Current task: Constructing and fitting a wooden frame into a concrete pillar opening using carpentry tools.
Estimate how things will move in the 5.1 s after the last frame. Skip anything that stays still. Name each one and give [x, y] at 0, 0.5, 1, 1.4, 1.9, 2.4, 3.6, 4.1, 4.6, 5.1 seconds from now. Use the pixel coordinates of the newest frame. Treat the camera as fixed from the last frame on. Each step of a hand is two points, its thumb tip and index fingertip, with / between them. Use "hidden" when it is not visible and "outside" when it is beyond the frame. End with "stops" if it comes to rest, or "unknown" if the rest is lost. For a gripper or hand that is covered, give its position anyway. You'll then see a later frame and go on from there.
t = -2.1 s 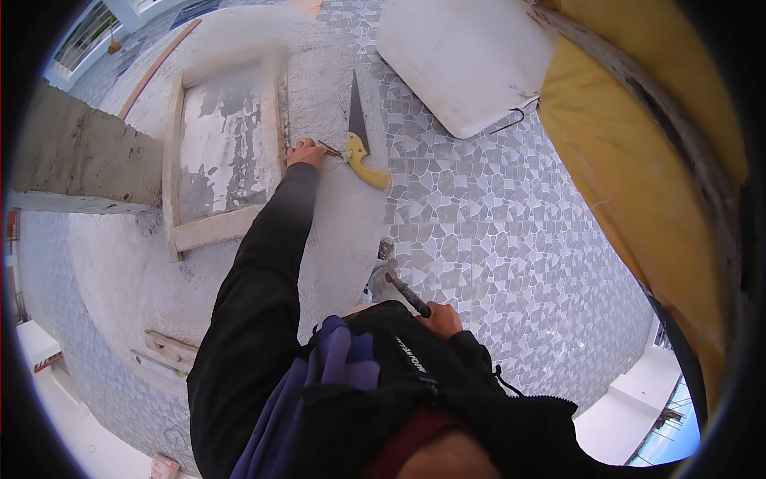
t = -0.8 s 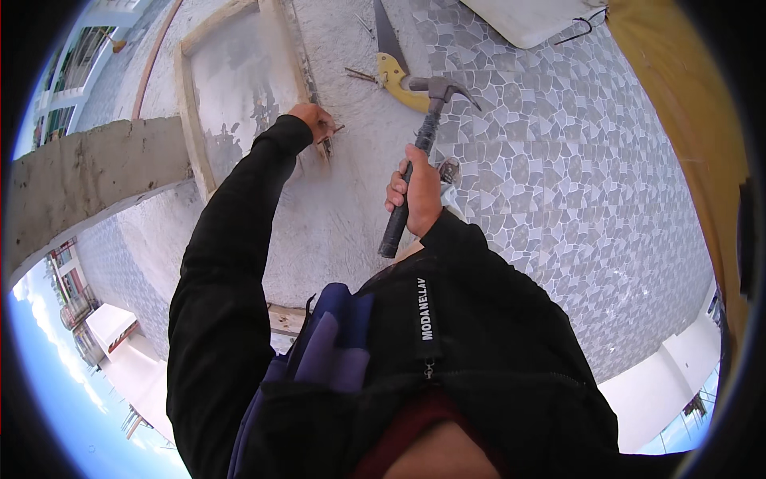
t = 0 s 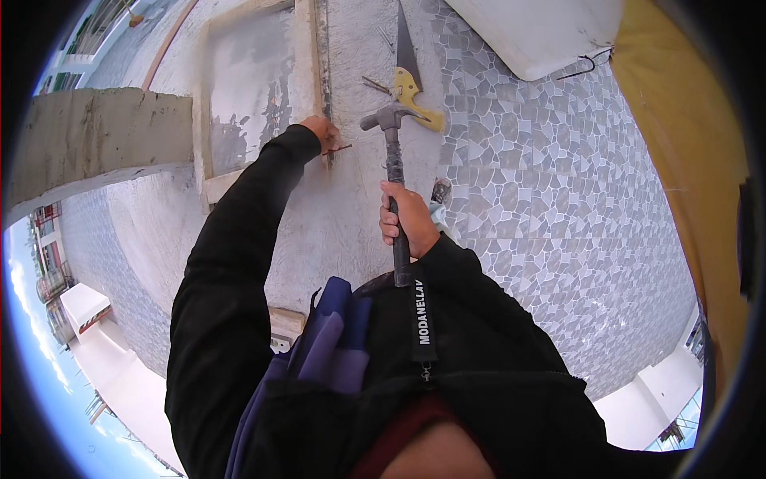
claw hammer with black grip: [395, 171] [452, 200] [439, 182] [406, 189] [496, 194] [466, 186] [509, 177] [425, 188] [380, 203] [411, 193]
left hand: [332, 142]/[336, 140] [272, 150]/[274, 142] [280, 152]/[285, 147] [277, 148]/[282, 145] [279, 150]/[286, 147] [275, 149]/[282, 147] [274, 149]/[280, 148] [274, 153]/[280, 152] [275, 147]/[282, 147] [278, 144]/[285, 144]
right hand: [387, 184]/[390, 204] [433, 209]/[443, 223] [423, 196]/[434, 210] [392, 199]/[402, 209] [461, 187]/[467, 204] [444, 198]/[454, 212] [487, 187]/[495, 201] [413, 203]/[424, 212] [369, 220]/[382, 226] [410, 198]/[418, 211]

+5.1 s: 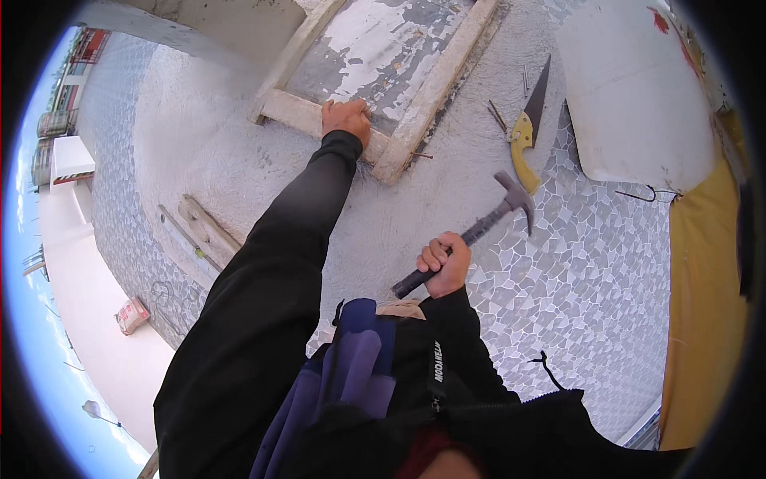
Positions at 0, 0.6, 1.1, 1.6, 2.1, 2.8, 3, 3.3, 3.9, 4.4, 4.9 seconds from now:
claw hammer with black grip: [475, 232] [449, 180] [505, 171] [483, 199] [527, 214] [444, 189] [571, 233] [535, 221] [571, 241] [602, 245] [489, 209]
left hand: [355, 110]/[362, 114] [351, 121]/[355, 121] [367, 78]/[368, 82] [368, 90]/[368, 94] [366, 87]/[366, 90] [367, 88]/[367, 92] [360, 87]/[360, 91] [371, 85]/[370, 90] [364, 86]/[363, 91] [362, 86]/[361, 88] [359, 86]/[359, 83]
right hand: [471, 237]/[473, 253] [431, 206]/[442, 211] [472, 180]/[481, 193] [456, 216]/[466, 226] [509, 209]/[508, 224] [449, 205]/[455, 220] [545, 239]/[548, 254] [499, 198]/[495, 218] [558, 218]/[552, 237] [582, 226]/[578, 243] [452, 214]/[458, 229]

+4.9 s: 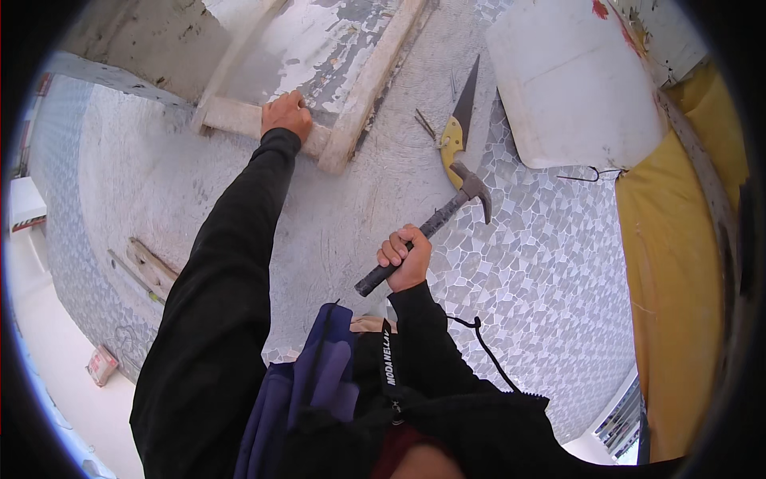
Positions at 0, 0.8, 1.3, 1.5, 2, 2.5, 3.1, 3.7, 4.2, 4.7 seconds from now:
claw hammer with black grip: [433, 223] [481, 295] [506, 245] [525, 203] [487, 133] [466, 117] [404, 37] [423, 42] stops
rectangular wooden frame with peeling panel: [314, 54] [314, 54] [322, 81] [327, 109] [278, 159] [278, 171] [280, 206] [272, 207] [265, 211] [252, 226]
short weathered wooden plank: [153, 267] [153, 267] [153, 267] [153, 267] [153, 267] [153, 267] [153, 267] [153, 267] [164, 328] [153, 325]
left hand: [300, 108]/[300, 105] [370, 133]/[349, 112] [354, 193]/[337, 170] [327, 247]/[310, 217] [345, 180]/[315, 166] [420, 160]/[373, 136] [320, 260]/[292, 283] [313, 233]/[295, 257] [230, 310]/[203, 313] [201, 313]/[187, 310]
right hand: [398, 230]/[406, 244] [463, 320]/[471, 331] [494, 269]/[499, 279] [515, 225]/[524, 235] [481, 151]/[490, 157] [460, 134]/[469, 139] [397, 79]/[401, 61] [381, 178]/[399, 136] [405, 184]/[412, 161] [396, 197]/[406, 188]

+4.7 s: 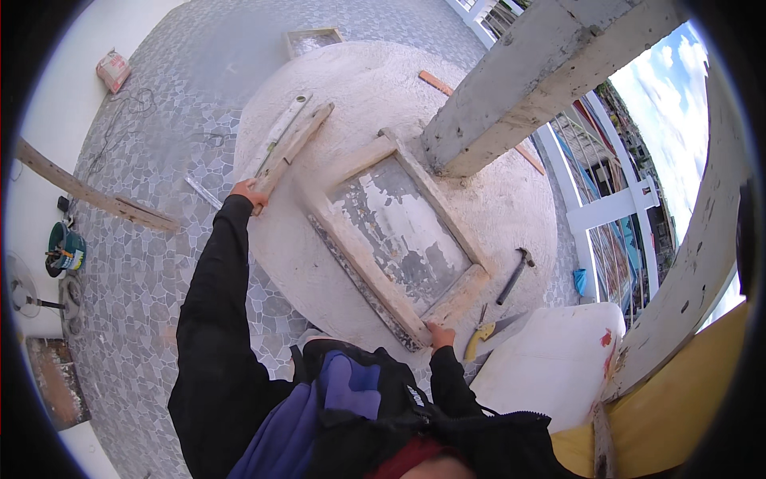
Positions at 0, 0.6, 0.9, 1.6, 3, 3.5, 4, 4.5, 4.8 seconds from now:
short weathered wooden plank: [288, 152] [357, 171] [425, 179] [470, 231] [388, 224] [391, 230] stops
hand saw with yellow handle: [492, 328] [492, 328] [492, 328] [492, 328] [497, 331] [531, 338] [439, 292] [379, 276] [386, 296]
left hand: [273, 199]/[266, 183] [326, 247]/[334, 224] [394, 307]/[387, 269] [376, 291]/[367, 262] [307, 247]/[320, 217] [310, 248]/[324, 219] [320, 259]/[327, 229] [344, 236]/[318, 235] [343, 233]/[317, 241]
right hand: [431, 324]/[437, 327] [402, 331]/[410, 341] [416, 246]/[426, 231] [396, 267]/[420, 246] [468, 344]/[479, 344] [506, 349]/[514, 354] [440, 330]/[443, 316] [384, 303]/[382, 296] [392, 324]/[386, 317]

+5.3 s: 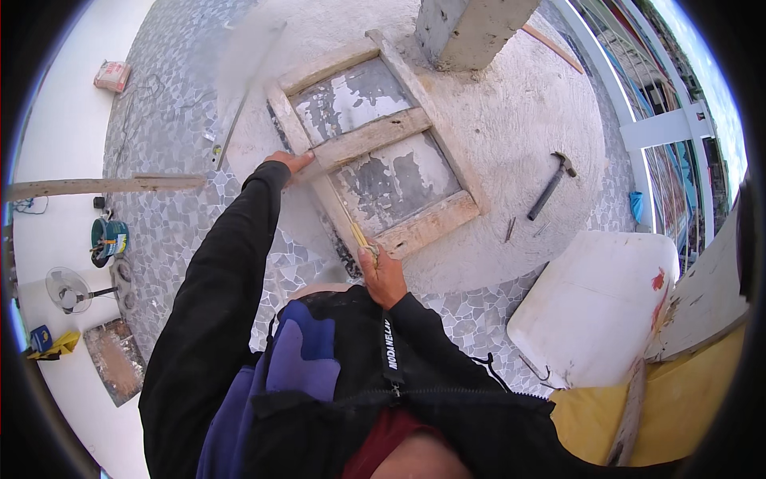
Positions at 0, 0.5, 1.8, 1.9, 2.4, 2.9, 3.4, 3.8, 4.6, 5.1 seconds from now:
short weathered wooden plank: [359, 141] [357, 143] [393, 139] [394, 140] [395, 138] [394, 140] [392, 136] [384, 136] [395, 135] [352, 144]
hand saw with yellow handle: [348, 216] [373, 188] [396, 184] [392, 175] [378, 146] [380, 148] [376, 133] [396, 201] [394, 187] [435, 256]
left hand: [311, 155]/[295, 168] [314, 160]/[294, 168] [366, 134]/[347, 143] [365, 135]/[347, 144] [366, 133]/[346, 145] [365, 134]/[346, 144] [354, 130]/[346, 146] [348, 134]/[342, 146] [362, 159]/[350, 132] [304, 193]/[293, 167]
right hand: [359, 247]/[363, 234] [396, 225]/[386, 229] [399, 213]/[399, 214] [398, 206]/[397, 209] [387, 174]/[389, 184] [385, 179]/[390, 178] [381, 163]/[386, 171] [399, 223]/[403, 215] [402, 221]/[399, 224] [438, 294]/[433, 288]

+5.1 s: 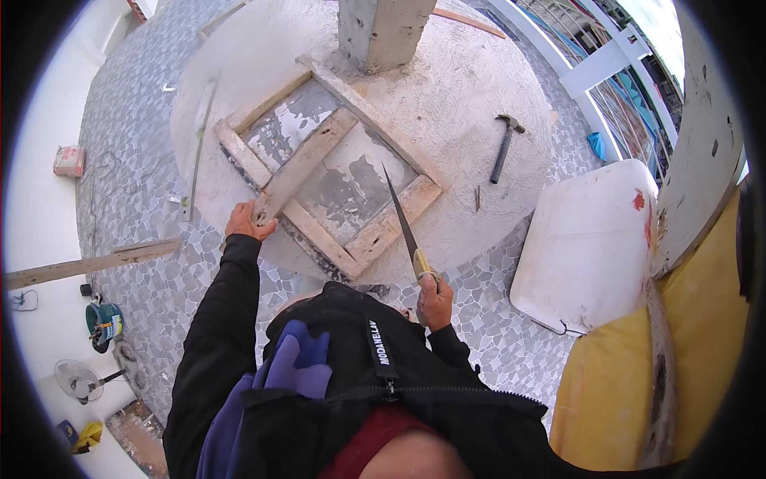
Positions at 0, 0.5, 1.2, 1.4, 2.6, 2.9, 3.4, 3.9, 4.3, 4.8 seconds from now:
short weathered wooden plank: [304, 164] [301, 152] [306, 154] [314, 150] [347, 158] stops
hand saw with yellow handle: [412, 244] [389, 235] [382, 218] [380, 218] [347, 212] [359, 234] [331, 191] [329, 184] [347, 230] [342, 224]
left hand: [273, 222]/[256, 201] [267, 201]/[254, 180] [272, 206]/[259, 185] [277, 210]/[264, 188] [313, 169]/[306, 176] [313, 169]/[304, 176] [316, 171]/[309, 177] [314, 164]/[310, 170] [309, 164]/[304, 168] [309, 163]/[304, 167]
right hand: [425, 275]/[419, 271] [406, 264]/[401, 262] [399, 249]/[396, 241] [399, 251]/[395, 241] [366, 239]/[364, 239] [380, 260]/[376, 262] [346, 215]/[347, 211] [342, 213]/[343, 214] [363, 257]/[362, 248] [353, 246]/[355, 234]

